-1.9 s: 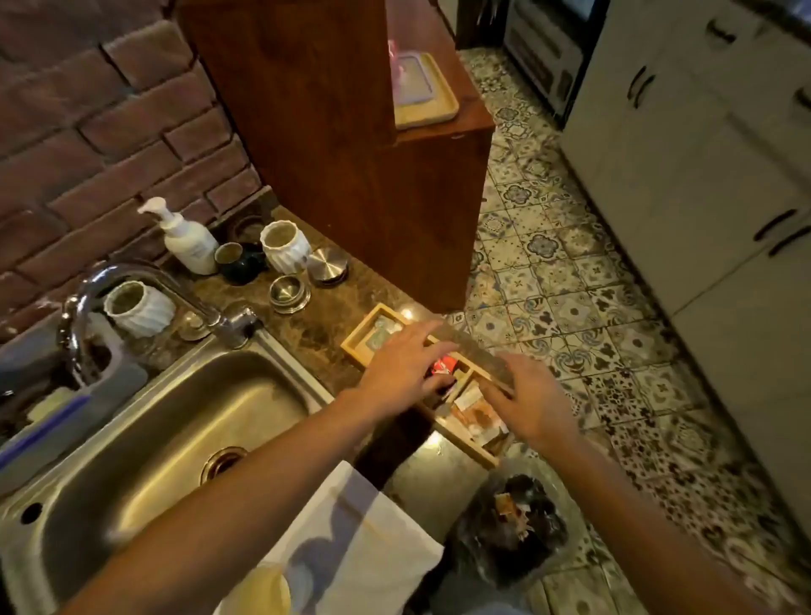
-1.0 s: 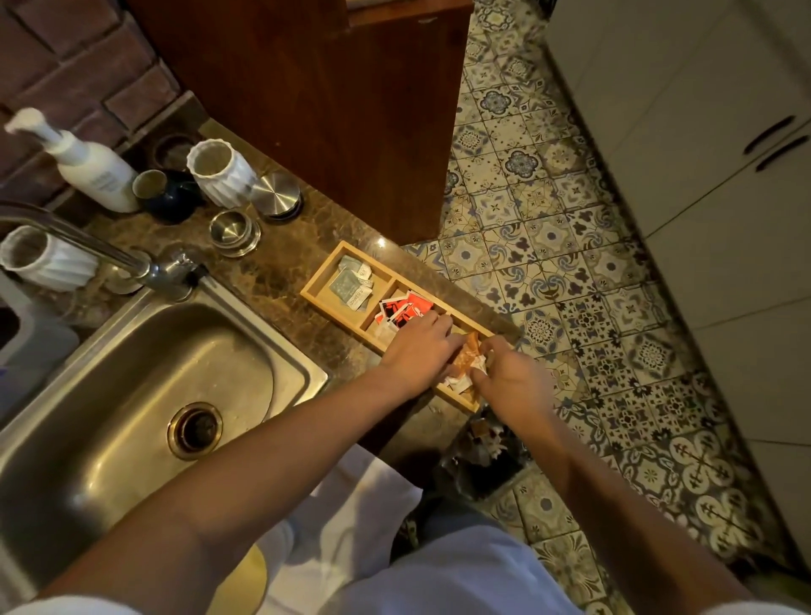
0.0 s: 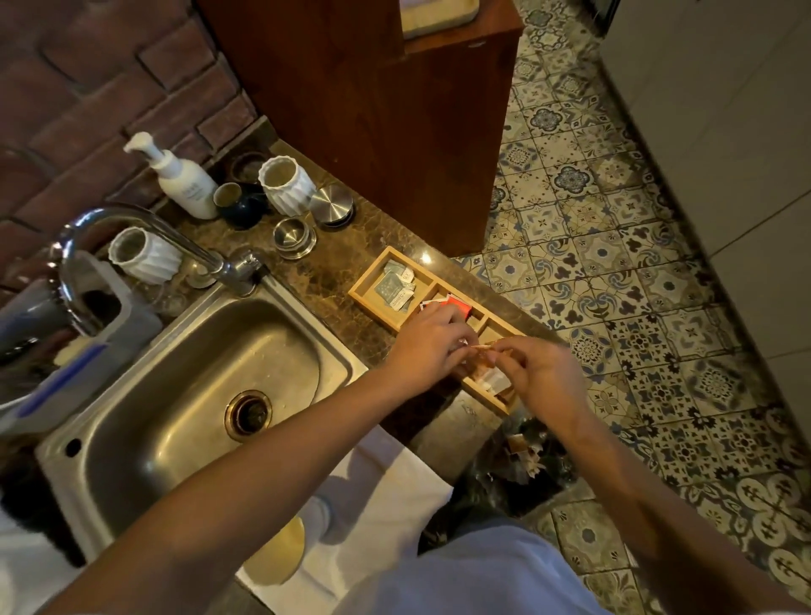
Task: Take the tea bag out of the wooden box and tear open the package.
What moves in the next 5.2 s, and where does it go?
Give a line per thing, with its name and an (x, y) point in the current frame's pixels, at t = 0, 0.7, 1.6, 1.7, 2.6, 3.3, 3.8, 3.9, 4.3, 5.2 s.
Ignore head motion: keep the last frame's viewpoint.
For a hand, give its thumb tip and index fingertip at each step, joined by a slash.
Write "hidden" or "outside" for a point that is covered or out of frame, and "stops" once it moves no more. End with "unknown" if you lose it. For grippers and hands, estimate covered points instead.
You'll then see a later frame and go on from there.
orange tea packet: (479, 359) (367, 360) outside outside outside outside outside outside outside outside
left hand: (475, 350)/(474, 340) (353, 365)/(351, 351) (114, 599)/(119, 590) outside outside outside outside outside outside outside
right hand: (490, 356)/(488, 352) (404, 342)/(394, 335) (175, 574)/(161, 578) (150, 600)/(134, 609) outside (132, 611)/outside outside outside outside outside

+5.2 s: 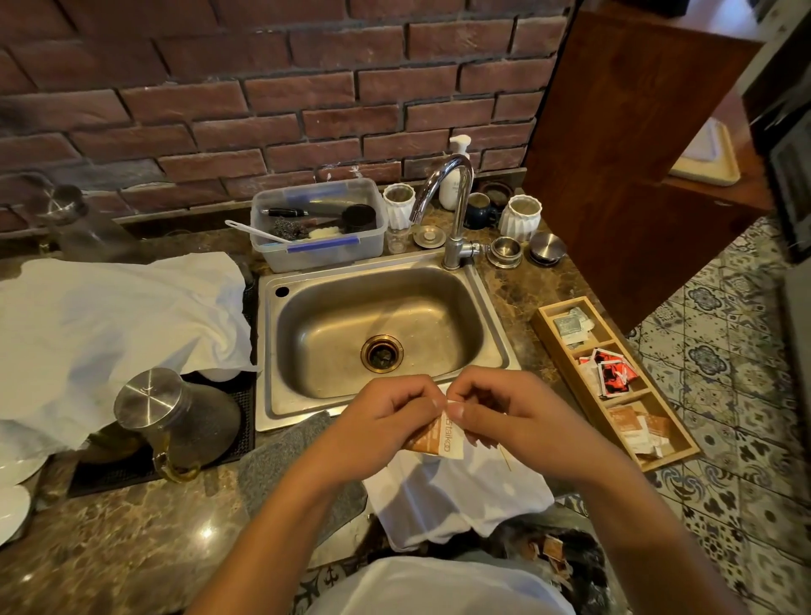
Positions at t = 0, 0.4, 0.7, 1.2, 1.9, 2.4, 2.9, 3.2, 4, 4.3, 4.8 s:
orange tea packet: (436, 434) (442, 414) (442, 411) (440, 395) (435, 398) (426, 375) (426, 368) (420, 372) (428, 373) (435, 372) (434, 382)
white packet strip: hidden hidden hidden hidden hidden hidden (452, 348) (455, 363) (462, 363) (467, 353) (461, 365)
left hand: (445, 398)/(448, 422) (447, 379)/(458, 401) (444, 378)/(454, 400) (441, 373)/(453, 380) (441, 367)/(451, 381) (434, 359)/(447, 368) (437, 351)/(447, 361) (447, 362)/(447, 373) (450, 359)/(451, 370) (456, 360)/(459, 372) (460, 375)/(462, 388)
right hand: (451, 408)/(450, 415) (456, 388)/(452, 392) (460, 386)/(454, 388) (463, 377)/(454, 373) (453, 383)/(452, 378) (446, 359)/(444, 358) (448, 360)/(451, 355) (445, 377)/(442, 378) (453, 371)/(451, 375) (458, 364)/(456, 364) (464, 382)/(468, 391)

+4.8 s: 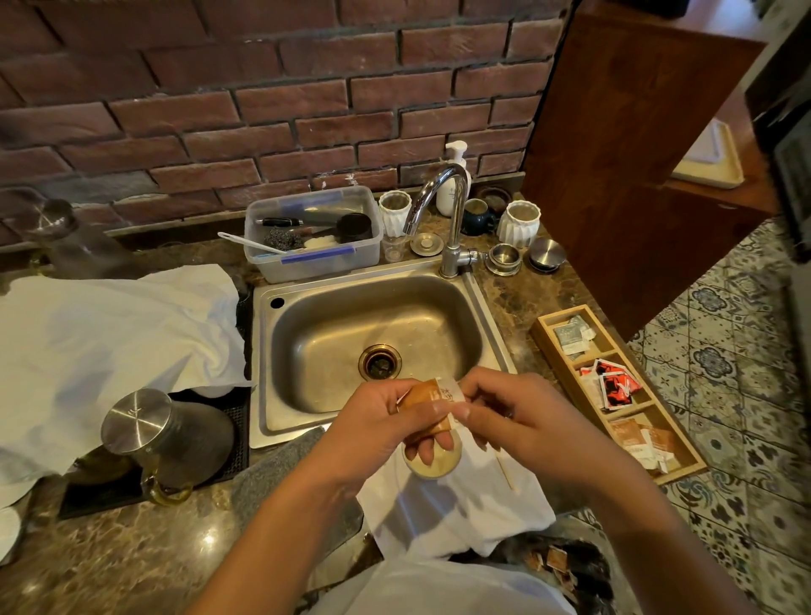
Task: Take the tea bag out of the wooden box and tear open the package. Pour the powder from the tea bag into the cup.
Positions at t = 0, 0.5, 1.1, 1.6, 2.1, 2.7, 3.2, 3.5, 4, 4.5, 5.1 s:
orange tea packet: (424, 410) (420, 400) (422, 408) (422, 391) (431, 392) (455, 391) (472, 399) (472, 405) (470, 397) (463, 390) (447, 389)
white packet strip: (452, 391) (447, 385) (449, 396) (446, 380) (515, 346) (547, 402) (550, 432) (551, 436) (553, 434) stops
left hand: (451, 402)/(453, 415) (441, 394)/(446, 405) (443, 403)/(451, 414) (438, 388)/(443, 397) (454, 387)/(452, 404) (455, 374)/(471, 388) (470, 377)/(491, 389) (471, 383)/(492, 396) (465, 378)/(484, 388) (452, 378)/(468, 360) (437, 380)/(445, 385)
right hand: (456, 409)/(460, 418) (450, 391)/(443, 388) (447, 401)/(445, 414) (455, 378)/(442, 379) (502, 363)/(491, 386) (544, 405)/(537, 433) (550, 435)/(550, 449) (551, 442)/(556, 456) (549, 413)/(550, 434) (479, 401)/(468, 392) (461, 392)/(459, 395)

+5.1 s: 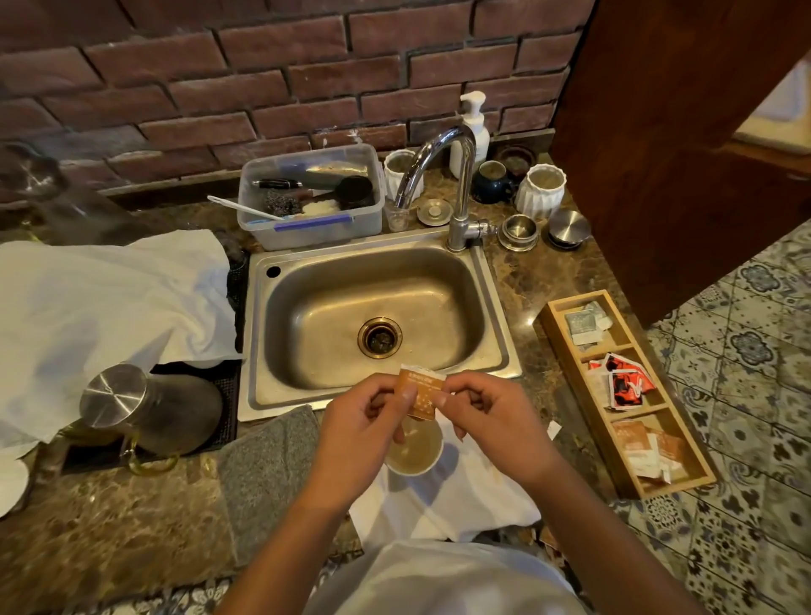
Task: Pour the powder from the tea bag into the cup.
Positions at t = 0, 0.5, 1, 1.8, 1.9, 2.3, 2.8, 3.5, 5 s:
orange tea packet: (419, 393) (410, 432) (409, 457) stops
left hand: (409, 384)/(418, 389) (404, 427)/(410, 431) (398, 449)/(404, 477) (398, 454)/(404, 484) (398, 454)/(405, 486) (400, 450)/(407, 483) (400, 448)/(407, 477) (400, 448)/(407, 480) (397, 455)/(403, 487)
right hand: (436, 397)/(433, 400) (421, 426)/(423, 433) (417, 447)/(425, 465) (420, 452)/(429, 479) (419, 452)/(427, 479) (422, 449)/(432, 477) (420, 444)/(432, 471) (418, 449)/(430, 474) (422, 452)/(435, 476)

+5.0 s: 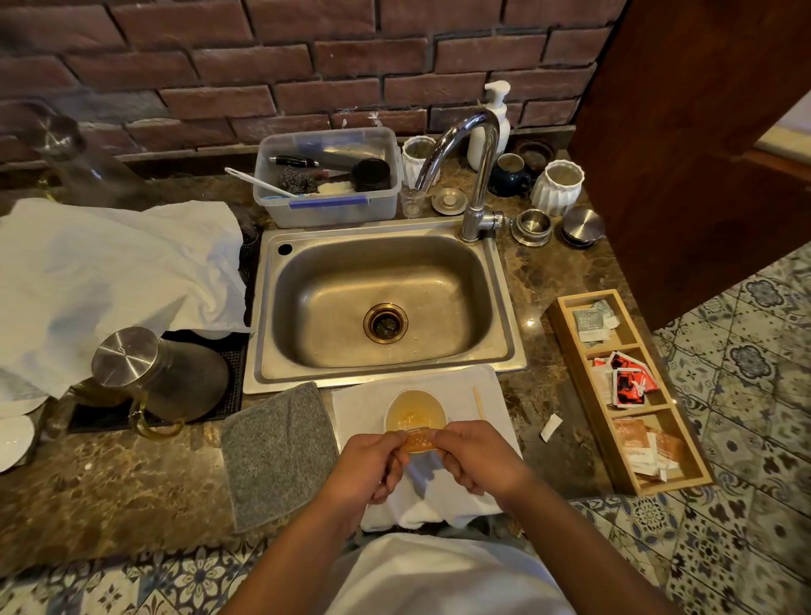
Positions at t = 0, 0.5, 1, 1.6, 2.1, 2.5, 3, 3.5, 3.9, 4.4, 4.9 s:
orange tea packet: (419, 440) (421, 442) (421, 435) (420, 431) (424, 440) (424, 443) (422, 438) (467, 430) (522, 430) (583, 434) (565, 448)
left hand: (402, 434)/(407, 464) (404, 434)/(409, 465) (410, 433)/(411, 461) (410, 433)/(411, 453) (413, 433)/(417, 459) (411, 434)/(413, 462) (411, 428)/(413, 460) (461, 432)/(456, 446) (524, 438)/(509, 446) (572, 435)/(569, 450) (558, 446)/(554, 463)
right hand: (427, 432)/(439, 456) (431, 437)/(440, 459) (428, 427)/(436, 450) (434, 431)/(433, 444) (429, 425)/(433, 445) (428, 422)/(435, 446) (432, 428)/(436, 449) (477, 439)/(481, 443) (526, 446)/(531, 453) (584, 448)/(582, 460) (568, 457)/(568, 472)

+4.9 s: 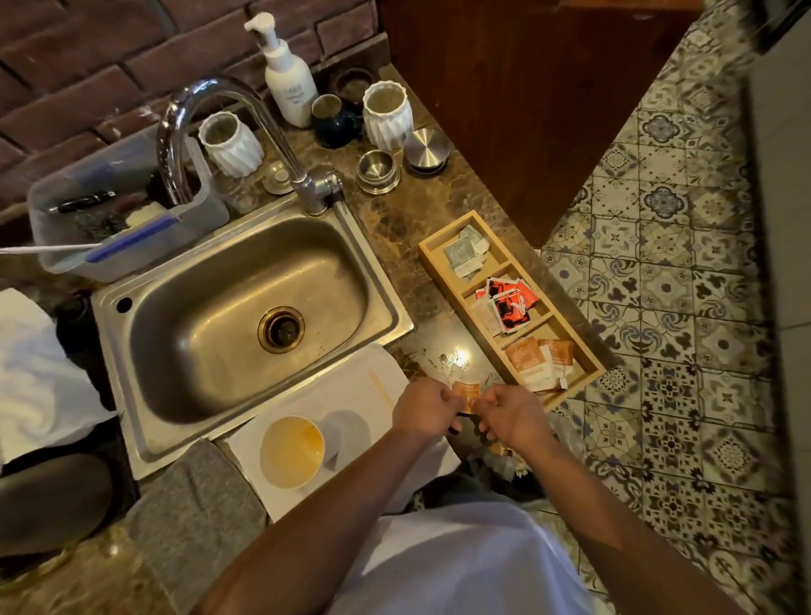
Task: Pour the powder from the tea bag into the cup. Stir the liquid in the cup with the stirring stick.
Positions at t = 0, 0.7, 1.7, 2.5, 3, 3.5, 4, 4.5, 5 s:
orange tea packet: (466, 397) (463, 402) hidden (442, 416) stops
wooden stirring stick: (381, 388) (381, 388) (381, 388) (381, 388) (384, 393) (379, 382) (319, 383) (274, 423) (272, 440)
left hand: (461, 397)/(458, 418) (458, 403)/(448, 419) (328, 403)/(329, 430) (272, 462)/(274, 489) (273, 462)/(274, 494) stops
right hand: (476, 401)/(479, 417) (471, 407)/(482, 422) (394, 379)/(407, 376) (380, 421)/(395, 405) (389, 421)/(399, 412) (382, 411)/(392, 417) (336, 401)/(303, 412) (277, 433)/(252, 422) (280, 425)/(256, 419)

